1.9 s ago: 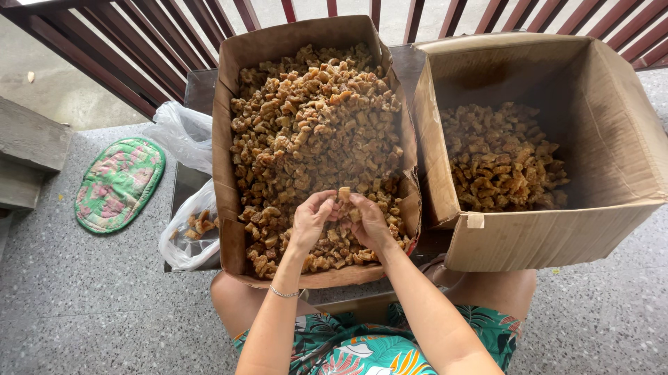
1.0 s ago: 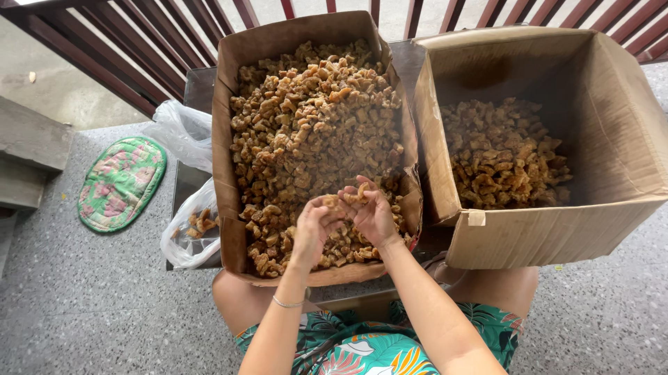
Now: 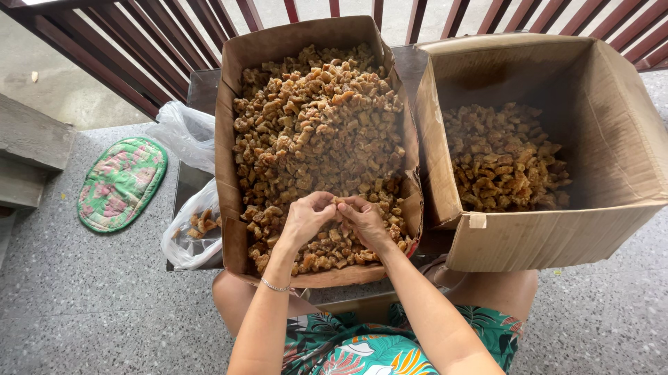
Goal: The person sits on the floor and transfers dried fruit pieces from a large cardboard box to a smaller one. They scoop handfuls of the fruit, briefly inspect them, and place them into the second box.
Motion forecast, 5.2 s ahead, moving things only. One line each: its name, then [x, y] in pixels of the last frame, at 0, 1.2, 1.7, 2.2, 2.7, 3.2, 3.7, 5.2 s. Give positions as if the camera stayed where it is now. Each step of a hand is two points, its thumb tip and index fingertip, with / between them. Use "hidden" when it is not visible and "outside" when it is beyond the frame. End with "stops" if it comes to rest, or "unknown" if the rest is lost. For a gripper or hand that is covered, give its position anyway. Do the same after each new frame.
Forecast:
handful of dried fruit pieces: [342, 207] [354, 210] [367, 211] [364, 207] [366, 206] [364, 204] [362, 206] [369, 202]
left hand: [333, 207]/[332, 198] [342, 191]/[353, 184] [365, 204]/[375, 188] [285, 215]/[265, 193] [298, 204]/[299, 195] [334, 178]/[338, 186] [347, 192]/[342, 180] [300, 221]/[302, 203]
right hand: [343, 205]/[338, 203] [375, 184]/[346, 191] [383, 184]/[350, 187] [363, 195]/[356, 183] [382, 184]/[358, 184] [378, 184]/[352, 185] [377, 184]/[348, 184] [390, 182]/[368, 178]

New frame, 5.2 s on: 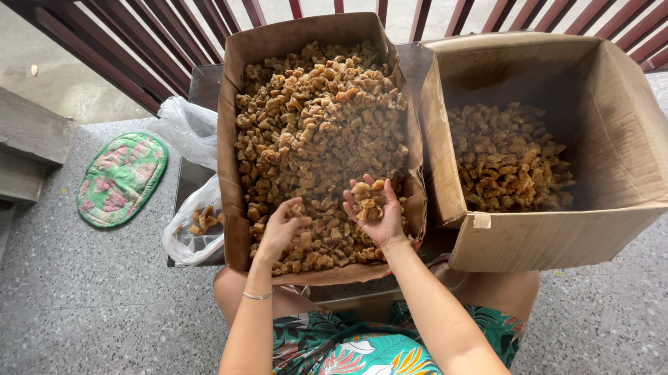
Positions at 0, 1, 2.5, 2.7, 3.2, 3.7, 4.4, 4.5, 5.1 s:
handful of dried fruit pieces: [368, 201] [364, 209] [363, 208] [365, 209] [364, 207] [358, 209] [518, 132] hidden hidden
left hand: [299, 220]/[301, 201] [337, 188]/[341, 186] [346, 203]/[349, 192] [349, 208]/[352, 189] [311, 182]/[332, 181] [328, 180]/[341, 175] [327, 247]/[308, 222] [323, 246]/[308, 224] [328, 205]/[332, 188]
right hand: [389, 180]/[367, 177] [371, 186]/[358, 179] [371, 189]/[361, 184] [378, 182]/[361, 181] [388, 181]/[362, 182] [380, 184]/[355, 185] [509, 113]/[530, 97] [493, 131]/[522, 108] [351, 194]/[338, 193]

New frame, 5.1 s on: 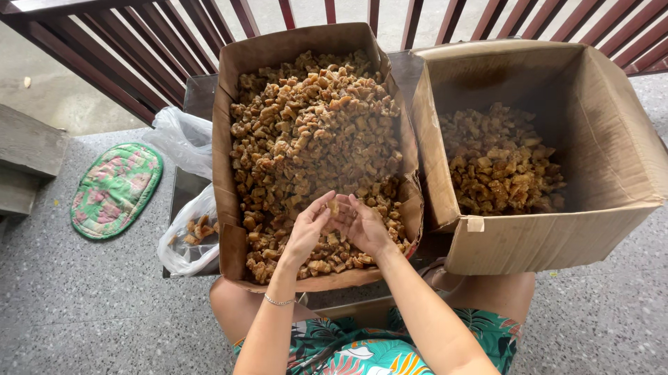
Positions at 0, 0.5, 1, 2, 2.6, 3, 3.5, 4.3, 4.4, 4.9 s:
handful of dried fruit pieces: [335, 208] [340, 210] [342, 212] [341, 206] [343, 213] [361, 209] [362, 209] [375, 210] [374, 211] [364, 209]
left hand: [329, 209]/[333, 192] [320, 203]/[333, 195] [329, 202]/[333, 193] [335, 207]/[336, 199] [337, 207]/[334, 202] [348, 206]/[353, 196] [338, 203]/[340, 192] [323, 262]/[327, 233] [318, 262]/[325, 235] [353, 189]/[365, 191]
right hand: [352, 198]/[339, 198] [362, 199]/[349, 196] [356, 201]/[344, 201] [348, 207]/[342, 202] [341, 212]/[337, 209] [370, 192]/[355, 200] [376, 196]/[357, 193] [387, 192]/[372, 189] [382, 192]/[369, 187] [382, 188]/[355, 190]

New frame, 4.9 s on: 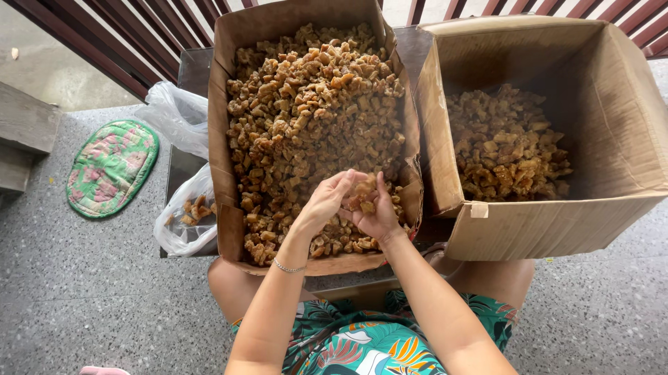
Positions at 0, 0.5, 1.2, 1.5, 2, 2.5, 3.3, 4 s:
handful of dried fruit pieces: [362, 195] [363, 198] [367, 196] [366, 198] [362, 200] [373, 196] [351, 204] [359, 199]
left hand: [351, 174]/[363, 177] [336, 188]/[337, 171] [288, 246]/[250, 215] [306, 238]/[298, 217] [325, 194]/[329, 175] [311, 219]/[309, 196] [337, 200]/[334, 182] [341, 199]/[344, 182]
right hand: [382, 173]/[354, 175] [376, 176]/[355, 180] [382, 174]/[360, 175] [380, 174]/[362, 175] [378, 174]/[356, 175] [390, 171]/[368, 170] [345, 191]/[336, 189] [379, 176]/[352, 176]

